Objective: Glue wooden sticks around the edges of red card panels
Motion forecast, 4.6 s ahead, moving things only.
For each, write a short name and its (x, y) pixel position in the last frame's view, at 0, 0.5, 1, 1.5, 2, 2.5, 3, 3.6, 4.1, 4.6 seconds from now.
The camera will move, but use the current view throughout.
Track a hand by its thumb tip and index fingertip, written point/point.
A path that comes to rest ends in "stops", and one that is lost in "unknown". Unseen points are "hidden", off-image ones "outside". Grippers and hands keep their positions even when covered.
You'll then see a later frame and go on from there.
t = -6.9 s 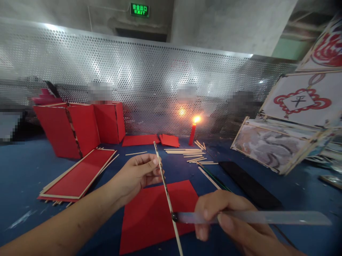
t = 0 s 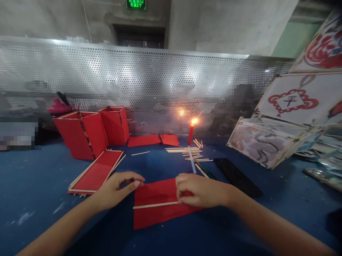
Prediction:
long wooden stick: (167, 203) (168, 212) (168, 214) (167, 215) stops
left hand: (140, 180)/(144, 181) (135, 186)/(142, 186) (132, 189)/(137, 187) (131, 189)/(136, 188) (132, 190)/(136, 188) (130, 190)/(136, 188) (130, 192)/(136, 189) (129, 195)/(136, 195) (141, 193)/(141, 194) (147, 211)/(149, 197)
right hand: (180, 201)/(180, 205) (181, 209)/(181, 212) (181, 209)/(182, 213) (182, 210)/(182, 216) (181, 212)/(182, 218) (181, 212)/(182, 218) (182, 214)/(184, 219) stops

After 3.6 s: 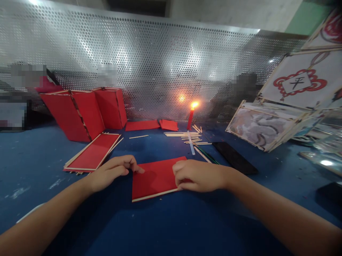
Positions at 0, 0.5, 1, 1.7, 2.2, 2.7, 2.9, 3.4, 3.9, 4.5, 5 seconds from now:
left hand: (127, 172)/(134, 172) (139, 170)/(139, 172) (145, 187)/(147, 175) (146, 192)/(148, 175) (146, 193)/(148, 175) (146, 192)/(148, 175) (146, 192)/(148, 175) (144, 189)/(149, 174) stops
right hand: (179, 187)/(183, 194) (178, 187)/(184, 194) (180, 187)/(184, 194) (180, 188)/(186, 195) (179, 190)/(181, 195) (192, 181)/(196, 183) (193, 181)/(197, 183) (193, 185)/(198, 184) stops

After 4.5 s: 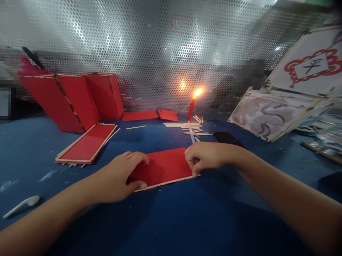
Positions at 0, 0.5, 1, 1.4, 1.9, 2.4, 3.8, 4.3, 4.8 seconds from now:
long wooden stick: (167, 183) (167, 183) (167, 183) (167, 182) (167, 183) (166, 183) (145, 121) (181, 123) (170, 126)
red card panel: (164, 168) (164, 168) (164, 167) (164, 167) (164, 168) (162, 167) (163, 118) (181, 131) (173, 139)
left hand: (143, 181)/(148, 165) (142, 181)/(148, 165) (142, 181)/(148, 165) (141, 181)/(149, 167) (141, 182)/(151, 165) (140, 159)/(143, 159) (155, 132)/(156, 133) (153, 123)/(159, 127) (152, 126)/(156, 132)
right hand: (196, 175)/(200, 174) (196, 175)/(199, 173) (193, 173)/(200, 171) (194, 172)/(198, 170) (193, 172)/(196, 172) (188, 182)/(189, 183) (176, 138)/(174, 138) (180, 137)/(178, 139) (175, 142)/(178, 153)

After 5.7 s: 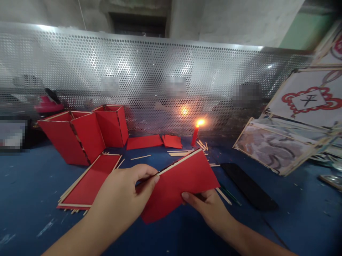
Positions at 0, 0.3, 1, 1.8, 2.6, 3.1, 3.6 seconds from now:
long wooden stick: (171, 166) (175, 169) (177, 191) (176, 191) (174, 180) (178, 203) (172, 215)
red card panel: (177, 185) (178, 186) (177, 195) (176, 199) (171, 198) (166, 224) (158, 227)
left hand: (155, 175)/(158, 180) (154, 177)/(158, 180) (149, 188)/(162, 187) (153, 186)/(160, 197) (149, 172)/(150, 175) (148, 182)/(148, 185) (150, 193)/(149, 195)
right hand: (182, 192)/(180, 192) (205, 179)/(197, 173) (195, 185)/(191, 193) (192, 189)/(192, 196) (195, 183)/(199, 186) (221, 184)/(221, 188) unknown

